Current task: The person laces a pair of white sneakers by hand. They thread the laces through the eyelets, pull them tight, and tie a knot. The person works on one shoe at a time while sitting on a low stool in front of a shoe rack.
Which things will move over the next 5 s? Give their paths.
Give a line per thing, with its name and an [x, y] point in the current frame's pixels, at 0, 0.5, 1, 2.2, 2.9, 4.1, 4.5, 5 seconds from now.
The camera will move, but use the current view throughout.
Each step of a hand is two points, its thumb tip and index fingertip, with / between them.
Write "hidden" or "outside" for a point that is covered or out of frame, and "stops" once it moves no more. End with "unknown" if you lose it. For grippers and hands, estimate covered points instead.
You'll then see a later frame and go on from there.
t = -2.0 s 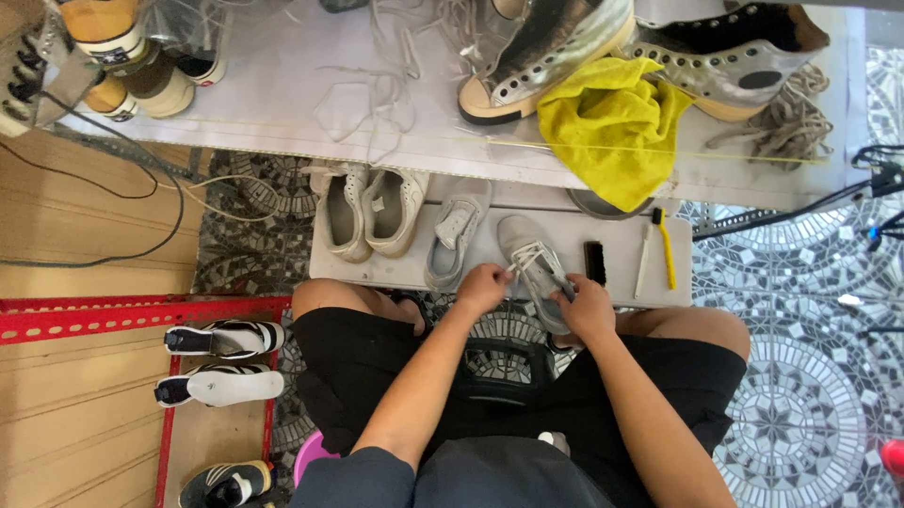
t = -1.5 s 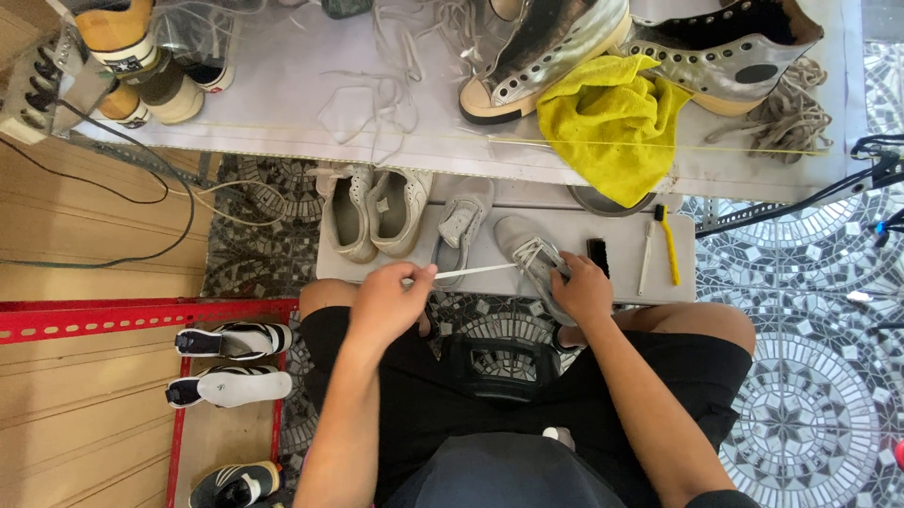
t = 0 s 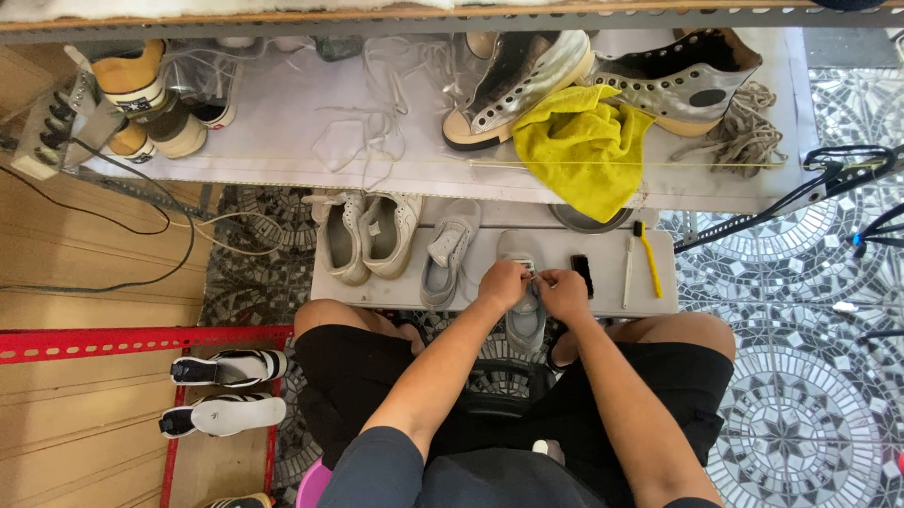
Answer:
left hand: [529, 279]/[529, 279] [530, 279]/[531, 282] [532, 280]/[527, 288] [528, 279]/[522, 289] [518, 279]/[515, 286] [514, 284]/[517, 289] [511, 284]/[508, 268] [512, 285]/[519, 271]
right hand: [538, 276]/[539, 276] [538, 279]/[541, 279] [536, 280]/[536, 279] [531, 286]/[531, 276] [523, 288]/[521, 280] [525, 292]/[523, 279] [528, 279]/[522, 282] [524, 280]/[526, 281]

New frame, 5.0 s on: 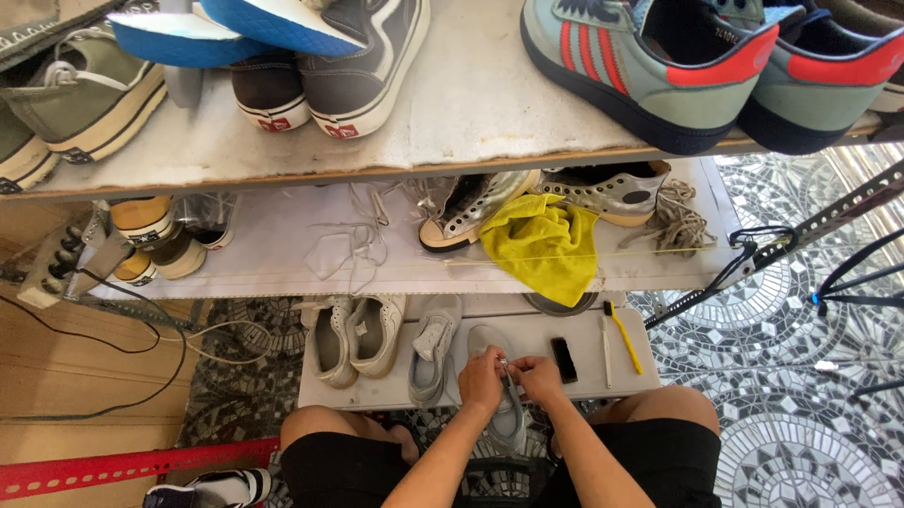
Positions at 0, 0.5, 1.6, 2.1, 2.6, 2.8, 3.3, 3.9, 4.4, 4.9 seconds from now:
white shoelace: [504, 365] [509, 368] [562, 360] [550, 367] [503, 368] [505, 365] [515, 371] [535, 373] [512, 370] [502, 368]
left hand: [496, 374]/[501, 359] [511, 372]/[507, 370] [506, 374]/[502, 374] [511, 373]/[503, 365] [495, 386]/[480, 351] [495, 382]/[498, 351] [497, 386]/[499, 352] [497, 385]/[497, 353] [498, 370]/[497, 369] [496, 371]/[495, 374]
right hand: [507, 367]/[509, 368] [524, 361]/[521, 364] [669, 350]/[666, 347] [664, 398]/[658, 398] [516, 363]/[517, 354] [510, 373]/[509, 370] [531, 369]/[535, 378] [599, 379]/[606, 390] [522, 374]/[518, 366] [510, 374]/[515, 372]

